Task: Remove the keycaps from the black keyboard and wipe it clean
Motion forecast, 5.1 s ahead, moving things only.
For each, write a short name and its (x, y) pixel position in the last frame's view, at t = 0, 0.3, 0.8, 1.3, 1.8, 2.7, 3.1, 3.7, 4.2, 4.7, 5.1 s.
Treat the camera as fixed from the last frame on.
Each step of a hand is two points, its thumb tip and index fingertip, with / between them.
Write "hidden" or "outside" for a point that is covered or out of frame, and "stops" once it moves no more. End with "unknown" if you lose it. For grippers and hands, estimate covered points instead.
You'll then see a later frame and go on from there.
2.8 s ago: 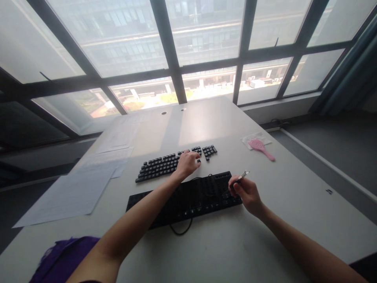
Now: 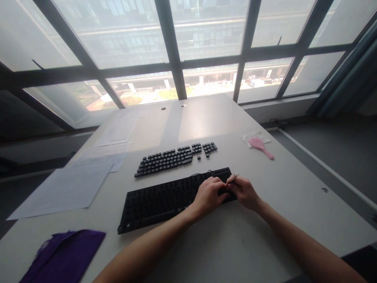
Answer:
wire keycap puller: (233, 180) (234, 179) (239, 172) (245, 169) (246, 169) (246, 167) (238, 171) (233, 186) (235, 179) (241, 176) (241, 171)
small black keycap: hidden (227, 187) (231, 183) (212, 155) stops
left hand: (229, 196)/(227, 192) (227, 194)/(228, 189) (228, 192)/(231, 190) (213, 156)/(213, 155) (213, 156)/(212, 154) (212, 155)/(211, 154) (221, 169)/(225, 169) (229, 194)/(229, 193) (234, 195)/(232, 189) (233, 190)/(233, 185) (234, 191)/(235, 187)
right hand: (229, 184)/(229, 189) (230, 181)/(228, 186) (234, 174)/(234, 180) (240, 170)/(239, 176) (241, 169)/(239, 176) (242, 168)/(241, 174) (235, 176)/(235, 180) (232, 187)/(232, 195) (233, 182)/(233, 185) (236, 178)/(235, 181) (237, 171)/(237, 176)

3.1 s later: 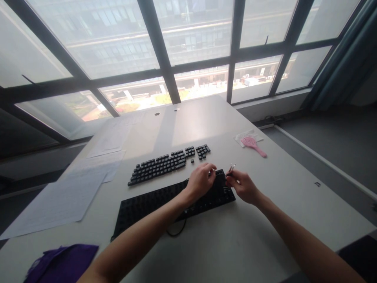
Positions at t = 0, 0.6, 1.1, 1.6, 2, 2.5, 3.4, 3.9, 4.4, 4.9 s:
wire keycap puller: (229, 172) (225, 188) (227, 180) (232, 177) (233, 172) (237, 168) (235, 170) (235, 169) (236, 170) (238, 177)
small black keycap: hidden hidden hidden (226, 185) (227, 185) (210, 155) stops
left hand: (214, 172)/(217, 171) (222, 196)/(222, 195) (228, 197)/(225, 191) (226, 192)/(225, 187) (226, 193)/(227, 189) (211, 155)/(211, 155) (201, 159)/(199, 157) (201, 159)/(200, 157) (222, 189)/(227, 187) (223, 193)/(227, 191)
right hand: (226, 177)/(227, 182) (224, 190)/(225, 197) (226, 184)/(225, 187) (227, 179)/(227, 183) (228, 172)/(229, 178) (232, 168)/(233, 174) (229, 171)/(231, 177) (230, 171)/(231, 177) (231, 172)/(233, 178) (233, 178)/(235, 184)

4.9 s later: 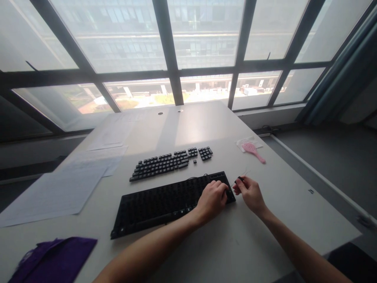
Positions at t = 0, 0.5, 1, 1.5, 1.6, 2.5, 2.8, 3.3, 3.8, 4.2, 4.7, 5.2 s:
wire keycap puller: (240, 179) (237, 184) (235, 183) (237, 193) (237, 193) (238, 187) (235, 171) (236, 168) (247, 163) stops
long black keycap: hidden hidden hidden hidden hidden (234, 190) (229, 179) (229, 179) (217, 163) (218, 160) (216, 157) (216, 157)
left hand: (225, 193)/(228, 192) (225, 194)/(228, 194) (226, 195)/(228, 195) (229, 200)/(232, 196) (232, 203)/(232, 196) (233, 204)/(234, 192) (228, 194)/(229, 181) (226, 188)/(231, 185) (217, 164)/(217, 168) (219, 161)/(218, 163) (216, 159)/(215, 159) (217, 159)/(215, 158)
right hand: (235, 179)/(236, 186) (234, 187)/(234, 192) (232, 188)/(233, 192) (235, 195)/(234, 201) (235, 194)/(234, 200) (235, 188)/(235, 192) (231, 174)/(231, 180) (234, 165)/(233, 172) (245, 161)/(242, 169) stops

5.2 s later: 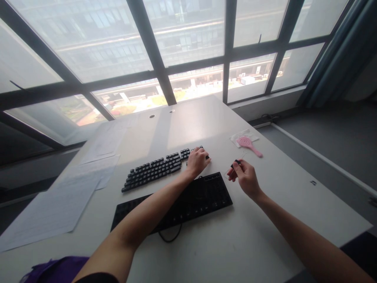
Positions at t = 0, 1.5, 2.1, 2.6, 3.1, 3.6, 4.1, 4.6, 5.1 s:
wire keycap puller: (237, 162) (227, 200) (237, 186) (229, 197) (231, 192) (233, 190) (226, 204) (235, 187) (234, 184)
left hand: (210, 159)/(208, 158) (228, 207)/(223, 203) (228, 210)/(226, 200) (228, 210)/(225, 202) (227, 208)/(226, 205) (229, 213)/(225, 197) (228, 209)/(226, 199) (229, 211)/(227, 200) (226, 203)/(228, 197)
right hand: (233, 161)/(233, 169) (226, 202)/(225, 209) (232, 191)/(231, 195) (227, 200)/(226, 206) (227, 196)/(227, 199) (229, 195)/(229, 197) (227, 203)/(225, 212) (229, 191)/(230, 193) (228, 188)/(230, 193)

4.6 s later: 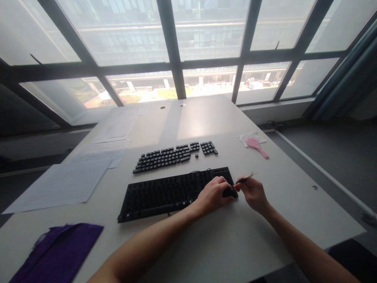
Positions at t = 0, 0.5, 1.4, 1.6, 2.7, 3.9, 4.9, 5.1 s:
wire keycap puller: (243, 180) (243, 177) (248, 172) (248, 172) (237, 180) (237, 181) (238, 189) (238, 187)
small black keycap: (234, 188) (234, 187) (213, 155) stops
left hand: (234, 201)/(233, 191) (233, 194)/(235, 188) (214, 157)/(213, 156) (214, 156)/(213, 154) (219, 189)/(223, 189) (224, 202)/(224, 194) stops
right hand: (238, 182)/(238, 185) (237, 180)/(237, 185) (243, 173)/(244, 179) (243, 173)/(244, 178) (231, 185)/(232, 187) (232, 185)/(232, 187) (231, 191)/(232, 195) (233, 188)/(233, 193)

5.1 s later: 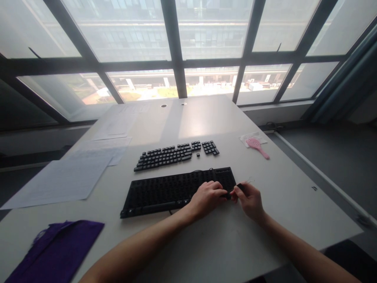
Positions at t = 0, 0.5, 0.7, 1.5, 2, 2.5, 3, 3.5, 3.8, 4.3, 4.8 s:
wire keycap puller: (240, 186) (247, 176) (247, 177) (247, 177) (241, 183) (222, 182) (140, 199) (119, 206) (112, 222) (123, 206) (122, 204)
wide black keycap: (229, 195) (220, 178) (211, 162) (210, 155) stops
left hand: (225, 199)/(227, 195) (219, 183)/(220, 175) (211, 165)/(210, 164) (211, 157)/(210, 156) (210, 168)/(210, 169) (162, 190)/(167, 188) (117, 221)/(120, 217) (120, 231)/(120, 223) (118, 236)/(118, 227) (123, 226)/(123, 223) (120, 219)/(123, 206)
right hand: (235, 187)/(235, 192) (243, 175)/(243, 180) (242, 175)/(242, 181) (243, 176)/(243, 182) (235, 186)/(234, 187) (215, 187)/(216, 189) (133, 207)/(133, 210) (116, 213)/(119, 217) (116, 227)/(111, 236) (121, 214)/(117, 220) (117, 208)/(116, 214)

